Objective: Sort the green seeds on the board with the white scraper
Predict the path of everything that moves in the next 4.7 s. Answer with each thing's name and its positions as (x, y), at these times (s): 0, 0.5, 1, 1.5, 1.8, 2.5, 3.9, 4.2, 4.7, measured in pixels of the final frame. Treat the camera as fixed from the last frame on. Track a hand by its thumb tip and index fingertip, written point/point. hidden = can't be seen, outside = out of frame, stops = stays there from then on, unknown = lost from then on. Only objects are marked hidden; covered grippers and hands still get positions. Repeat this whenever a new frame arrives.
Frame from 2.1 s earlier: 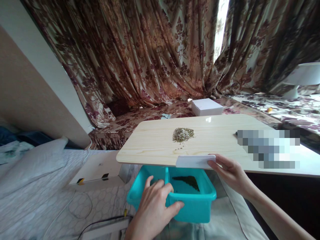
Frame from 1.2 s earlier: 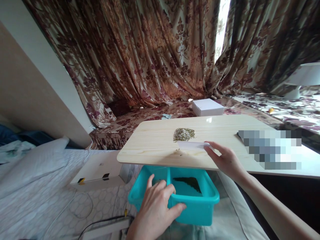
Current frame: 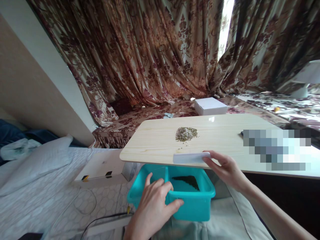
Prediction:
white plastic scraper: (191, 158) (198, 141) (196, 143) (195, 146) (198, 149) (200, 151) (202, 136) (197, 139) (196, 142)
turquoise two-compartment bin: (171, 191) (180, 194) stops
left hand: (179, 199)/(172, 198) (189, 206)/(183, 201) (188, 205)/(182, 201) stops
right hand: (204, 157)/(201, 157) (211, 143)/(206, 140) (209, 145)/(205, 143) (208, 147)/(204, 145) (211, 149)/(207, 147) (212, 153)/(208, 152) (211, 138)/(209, 137) (206, 138)/(202, 138) (205, 142)/(202, 141)

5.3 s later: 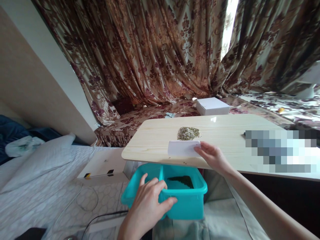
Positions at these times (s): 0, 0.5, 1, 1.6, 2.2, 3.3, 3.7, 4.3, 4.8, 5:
white plastic scraper: (183, 149) (182, 147) (193, 149) (195, 142) (218, 146) (202, 137) (203, 138) (202, 139) (202, 136) (203, 136)
turquoise two-compartment bin: (165, 190) (164, 190) (167, 191) (175, 194) (181, 198) (208, 198) (208, 199) stops
left hand: (174, 197)/(167, 196) (173, 196)/(166, 195) (176, 198)/(169, 196) (183, 204)/(175, 199) (189, 206)/(180, 200) (224, 232)/(213, 211) (222, 232)/(213, 213) (224, 231)/(213, 212) (222, 229)/(212, 211) (221, 229)/(212, 211)
right hand: (194, 148)/(190, 146) (192, 146)/(188, 146) (204, 149)/(201, 149) (206, 143)/(203, 142) (228, 149)/(226, 147) (212, 137)/(208, 136) (213, 137)/(210, 136) (212, 138)/(210, 136) (211, 132)/(210, 131) (211, 133)/(211, 131)

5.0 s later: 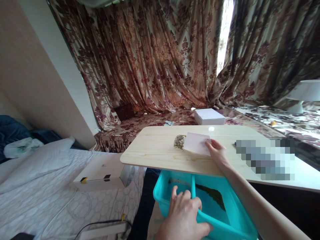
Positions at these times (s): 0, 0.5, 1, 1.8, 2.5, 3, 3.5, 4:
turquoise two-compartment bin: (198, 203) (199, 204) (199, 205) (198, 205) (198, 205) (189, 204) (185, 203) (184, 203)
left hand: (210, 228)/(203, 213) (211, 230)/(203, 214) (211, 230)/(202, 214) (211, 229)/(202, 214) (211, 229)/(202, 214) (200, 225)/(192, 215) (195, 225)/(187, 214) (195, 225)/(187, 214)

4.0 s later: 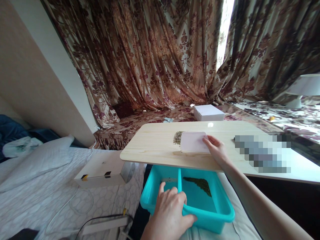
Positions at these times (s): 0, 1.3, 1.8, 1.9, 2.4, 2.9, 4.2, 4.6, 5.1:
white plastic scraper: (194, 142) (193, 142) (195, 142) (195, 142) (196, 146) (202, 147) (196, 146) (193, 146) (193, 149)
turquoise two-compartment bin: (184, 197) (184, 197) (184, 198) (184, 198) (184, 197) (183, 197) (176, 194) (170, 192) (169, 192)
left hand: (194, 218)/(187, 208) (193, 217)/(187, 208) (192, 216)/(187, 207) (192, 216)/(187, 207) (192, 218)/(187, 208) (192, 217)/(186, 209) (183, 210)/(178, 205) (176, 203)/(173, 201) (174, 203)/(171, 200)
right hand: (202, 138)/(201, 137) (201, 138)/(200, 137) (204, 137)/(203, 137) (204, 137)/(202, 137) (205, 142)/(203, 141) (209, 145)/(210, 144) (205, 145)/(205, 143) (201, 143)/(201, 141) (200, 145)/(201, 144)

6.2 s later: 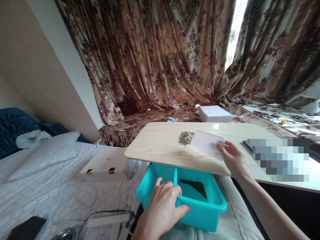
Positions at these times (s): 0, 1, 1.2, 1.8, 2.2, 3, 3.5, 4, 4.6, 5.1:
white plastic scraper: (207, 145) (196, 140) (197, 140) (196, 141) (196, 141) (192, 143) (189, 151) (188, 145) (208, 141) (208, 144)
turquoise two-compartment bin: (179, 195) (181, 196) (180, 195) (179, 195) (179, 196) (170, 192) (166, 191) (165, 190) (167, 191) (179, 196)
left hand: (187, 206)/(182, 200) (186, 209)/(182, 203) (185, 209)/(181, 202) (184, 209)/(180, 202) (184, 208)/(180, 202) (174, 200)/(172, 196) (171, 198)/(168, 194) (171, 198)/(168, 194) (173, 198)/(169, 195) (183, 206)/(180, 200)
right hand: (216, 143)/(217, 141) (202, 138)/(203, 137) (202, 138)/(203, 137) (203, 139)/(202, 137) (202, 139)/(202, 138) (198, 141)/(198, 139) (196, 147)/(195, 147) (195, 142)/(195, 142) (216, 142)/(216, 139) (216, 145)/(216, 143)

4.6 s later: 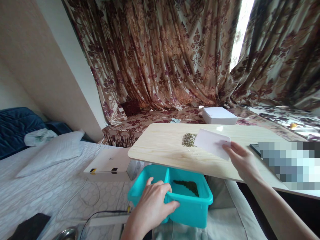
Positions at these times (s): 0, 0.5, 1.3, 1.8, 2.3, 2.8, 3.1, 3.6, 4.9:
white plastic scraper: (213, 143) (213, 147) (212, 147) (207, 159) (207, 146) (200, 148) (194, 157) (219, 142) (205, 144)
turquoise two-compartment bin: (170, 194) (183, 200) (212, 209) (211, 206) (210, 206) (210, 205) (210, 206) (204, 208) (181, 198)
left hand: (176, 202)/(172, 198) (187, 211)/(184, 204) (225, 233)/(213, 216) (225, 229)/(213, 211) (224, 230)/(212, 211) (223, 229)/(212, 211) (222, 229)/(211, 211) (214, 233)/(205, 217) (183, 211)/(182, 205)
right hand: (221, 145)/(221, 142) (221, 148)/(222, 145) (219, 148)/(220, 146) (217, 158)/(214, 157) (216, 145)/(215, 144) (208, 146)/(207, 146) (204, 156)/(200, 156) (228, 143)/(228, 142) (213, 143)/(212, 143)

